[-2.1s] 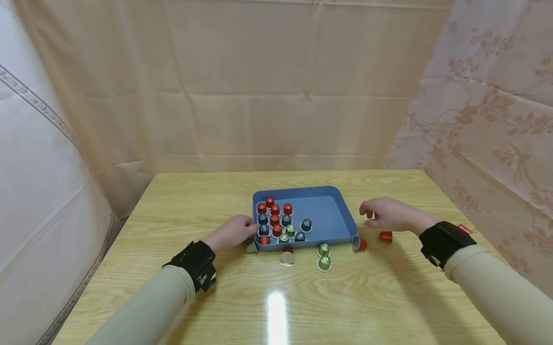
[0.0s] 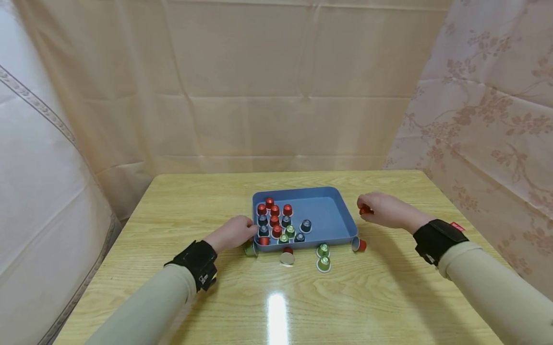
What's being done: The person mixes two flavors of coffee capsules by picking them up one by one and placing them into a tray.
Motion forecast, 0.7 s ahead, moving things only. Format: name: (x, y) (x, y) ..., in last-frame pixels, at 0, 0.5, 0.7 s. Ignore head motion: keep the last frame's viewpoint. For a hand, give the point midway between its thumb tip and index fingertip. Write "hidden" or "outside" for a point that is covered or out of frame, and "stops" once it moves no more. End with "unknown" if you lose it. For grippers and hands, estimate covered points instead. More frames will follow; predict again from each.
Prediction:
red coffee capsule: (365, 210) (339, 198) (327, 197)
right hand: (363, 214) (335, 204) (324, 204)

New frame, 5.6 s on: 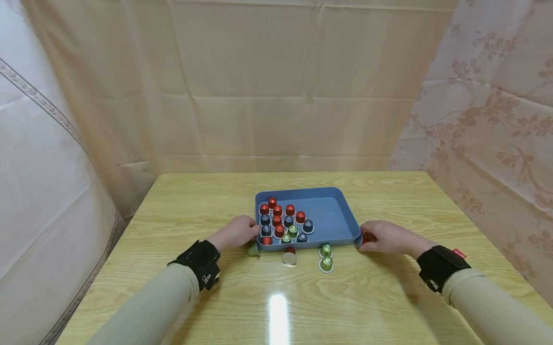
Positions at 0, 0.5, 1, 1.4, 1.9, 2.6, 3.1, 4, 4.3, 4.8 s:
red coffee capsule: (365, 238) (364, 234) (366, 230) (366, 225) (358, 214) (333, 206) (317, 205) (303, 205) stops
right hand: (362, 246) (362, 240) (364, 234) (364, 228) (356, 217) (332, 209) (316, 208) (303, 208) (302, 207) (310, 202)

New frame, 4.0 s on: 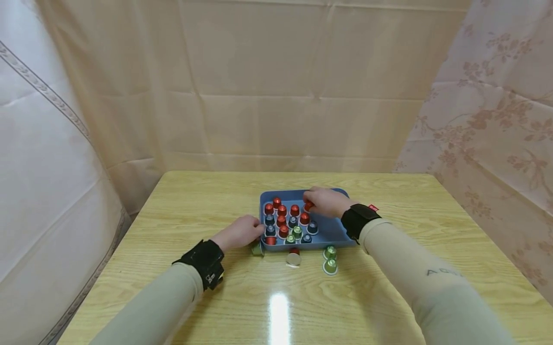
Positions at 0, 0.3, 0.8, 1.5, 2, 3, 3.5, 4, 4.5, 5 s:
green coffee capsule: (257, 250) (257, 250) (257, 250) (257, 250) (257, 247) (250, 212) (265, 199) (279, 195) (286, 195) (288, 199)
left hand: (262, 233) (263, 233) (262, 233) (265, 238) (261, 249) (255, 217) (267, 203) (281, 198) (287, 196) (289, 200)
right hand: (308, 209) (307, 208) (315, 203) (350, 208) (357, 221) stops

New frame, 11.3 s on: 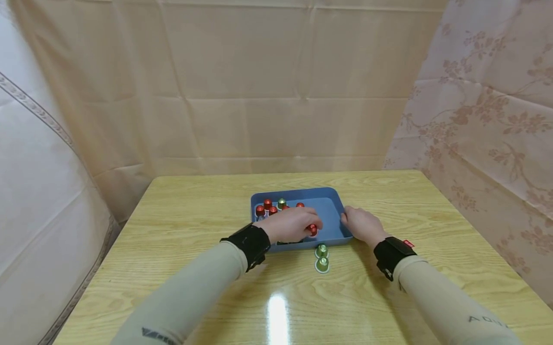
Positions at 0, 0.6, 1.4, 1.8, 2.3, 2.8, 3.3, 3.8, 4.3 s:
green coffee capsule: (322, 264) (322, 264) (322, 264) (322, 264) (323, 268) (321, 269) (323, 260) (319, 236) (313, 221)
left hand: (317, 233) (316, 236) (307, 236) (325, 254) (328, 272) (321, 269) (323, 259) (320, 238) (316, 224)

